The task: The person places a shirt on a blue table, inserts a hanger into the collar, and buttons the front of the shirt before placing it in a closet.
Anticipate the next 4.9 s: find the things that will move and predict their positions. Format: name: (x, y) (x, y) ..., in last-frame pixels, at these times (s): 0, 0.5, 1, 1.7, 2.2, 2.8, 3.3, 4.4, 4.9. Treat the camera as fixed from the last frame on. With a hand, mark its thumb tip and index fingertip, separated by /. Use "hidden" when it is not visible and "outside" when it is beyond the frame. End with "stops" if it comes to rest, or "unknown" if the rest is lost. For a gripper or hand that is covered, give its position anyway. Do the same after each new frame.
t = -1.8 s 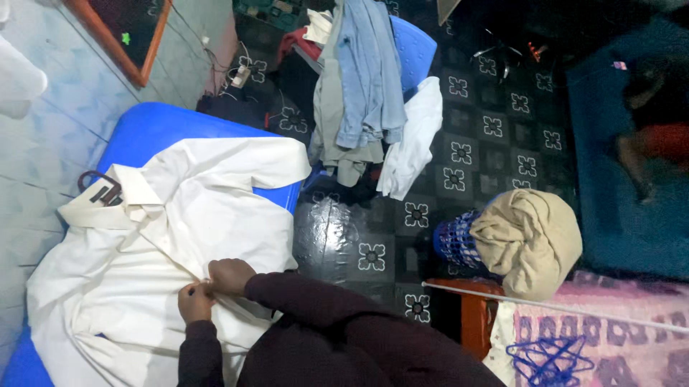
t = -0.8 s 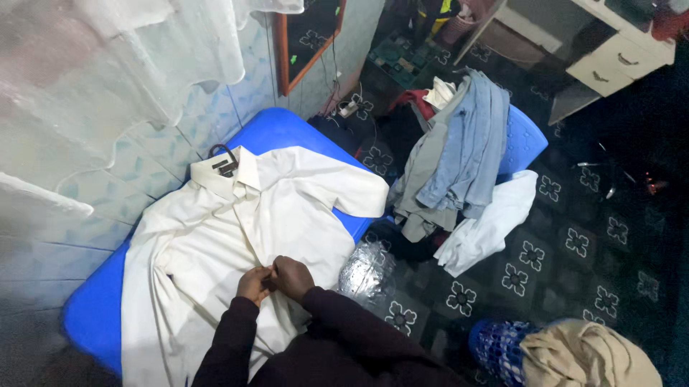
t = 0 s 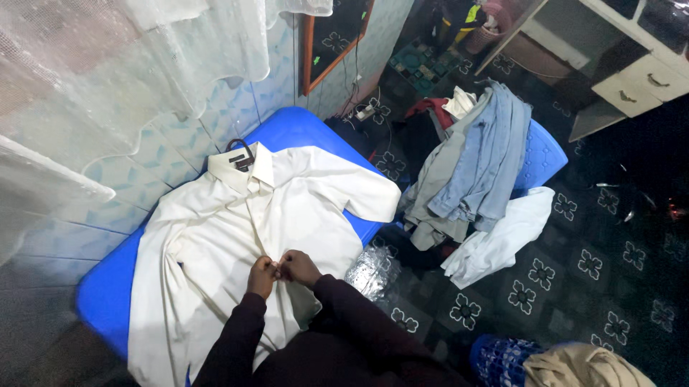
white button-up shirt: (250, 242) (253, 241) (258, 243) (266, 268) (270, 236) (269, 235) (267, 235) (259, 234) (261, 233)
dark brown hanger: (245, 160) (245, 160) (245, 160) (250, 173) (266, 131) (259, 128) stops
left hand: (278, 258)/(278, 261) (281, 263)/(279, 263) (281, 269)/(280, 268) (275, 321)/(244, 293) (275, 309)/(245, 280) (265, 282)/(236, 254) (262, 279)/(234, 250) (283, 294)/(289, 275) (279, 297)/(288, 283)
right hand: (280, 262)/(282, 266) (284, 265)/(282, 268) (290, 263)/(291, 266) (286, 187)/(281, 170) (300, 142)/(298, 137) (300, 140)/(296, 132) (314, 260)/(312, 256) (305, 294)/(300, 282) (288, 305)/(291, 290)

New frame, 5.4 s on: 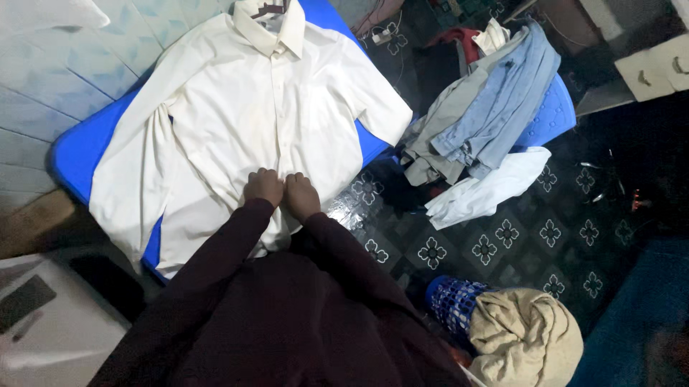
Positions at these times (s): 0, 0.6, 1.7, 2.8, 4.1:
right hand: (283, 189)/(289, 184) (282, 182)/(282, 162) (283, 178)/(288, 182) (280, 176)/(281, 178) (284, 180)/(292, 182)

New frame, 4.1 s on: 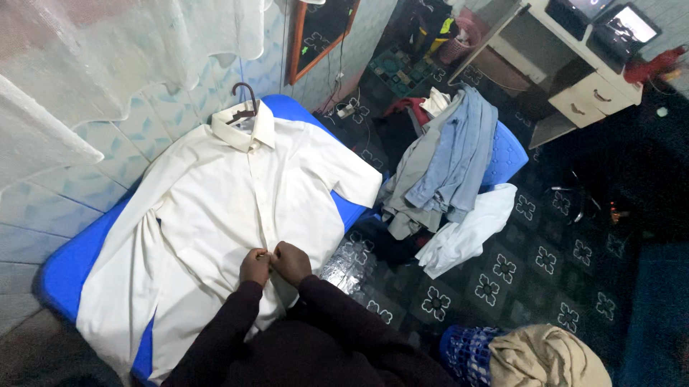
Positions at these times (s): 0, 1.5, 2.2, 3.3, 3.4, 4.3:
white button-up shirt: (242, 224) (243, 217) (238, 215) (225, 219) (226, 217) (232, 216)
left hand: (269, 254)/(267, 252) (275, 248)/(269, 250) (273, 292)/(266, 285) (251, 289)/(253, 276) (255, 281)/(257, 268) (266, 275)/(257, 276)
right hand: (271, 255)/(279, 256) (271, 263)/(280, 258) (275, 277)/(276, 275) (270, 274)/(267, 273) (268, 271)/(265, 273) (266, 278)/(273, 278)

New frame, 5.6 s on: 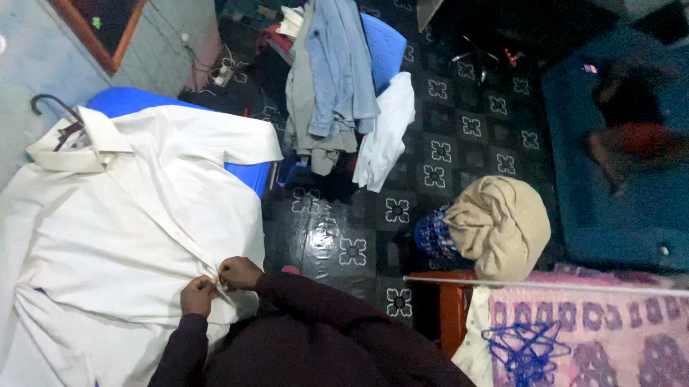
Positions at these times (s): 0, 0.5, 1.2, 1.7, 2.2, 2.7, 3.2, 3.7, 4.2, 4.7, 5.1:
white button-up shirt: (140, 242) (142, 239) (142, 243) (139, 241) (140, 246) (144, 254) (152, 256) (155, 248) (156, 247) (188, 271) (192, 275)
dark brown hanger: (73, 127) (73, 127) (73, 127) (73, 127) (73, 127) (73, 127) (73, 127) (73, 127) (73, 127) (138, 174) (162, 176)
left hand: (217, 276)/(218, 277) (214, 276)/(217, 276) (212, 281)/(212, 277) (208, 273)/(212, 279) (213, 277)/(211, 289) (214, 275)/(211, 284) (188, 261)/(188, 263) (186, 260)/(185, 262) (224, 279)/(222, 279) (254, 335)/(254, 333) (221, 301)/(211, 302)
right hand: (221, 274)/(219, 278) (218, 280)/(221, 279) (217, 276)/(216, 281) (212, 278)/(219, 278) (216, 277)/(219, 280) (211, 297)/(221, 280) (229, 292)/(225, 278) (226, 316)/(202, 295) (231, 300)/(234, 297) (234, 287)/(238, 284) (231, 277)/(233, 272)

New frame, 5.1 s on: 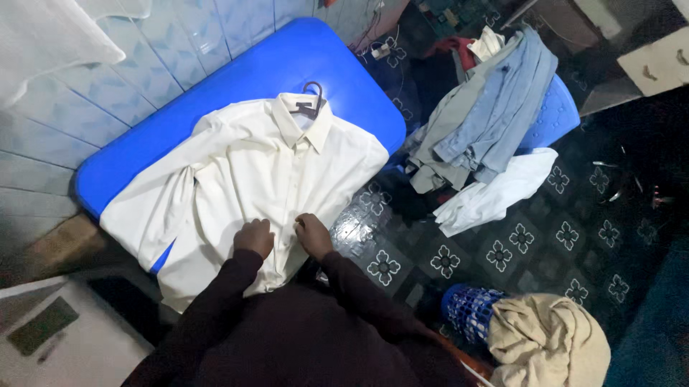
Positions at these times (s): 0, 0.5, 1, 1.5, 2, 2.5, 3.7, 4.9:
white button-up shirt: (267, 199) (266, 197) (264, 208) (264, 216) (249, 268) (314, 300) (511, 338) outside
dark brown hanger: (309, 110) (315, 116) (322, 137) (344, 154) (325, 231) (371, 251) (566, 327) outside
left hand: (273, 235)/(265, 230) (271, 241)/(265, 232) (272, 243)/(266, 230) (271, 234)/(259, 229) (299, 240)/(279, 224) (344, 256)/(336, 236) (471, 280)/(464, 267) outside
right hand: (296, 224)/(299, 219) (313, 130)/(316, 122) (324, 136)/(330, 141) (349, 157)/(353, 156) (334, 239)/(343, 230) (409, 303)/(417, 288) outside outside

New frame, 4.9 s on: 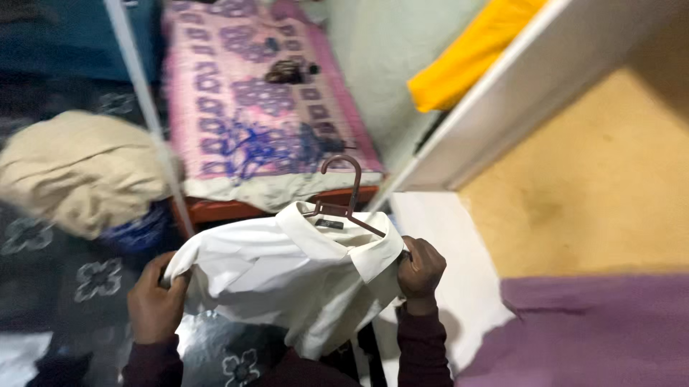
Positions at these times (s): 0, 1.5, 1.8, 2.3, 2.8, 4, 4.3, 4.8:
white button-up shirt: (301, 279) outside outside outside outside outside stops
dark brown hanger: (338, 209) outside outside outside outside outside outside hidden
left hand: (184, 268)/(176, 253) (645, 277)/(658, 262) (677, 321)/outside outside (687, 376)/outside (594, 337)/(610, 330) (490, 293)/(495, 287) (343, 256)/(346, 246)
right hand: (409, 247)/(403, 235) outside outside outside outside (625, 386)/(649, 385) (588, 360)/(599, 347) (505, 297)/(515, 296)

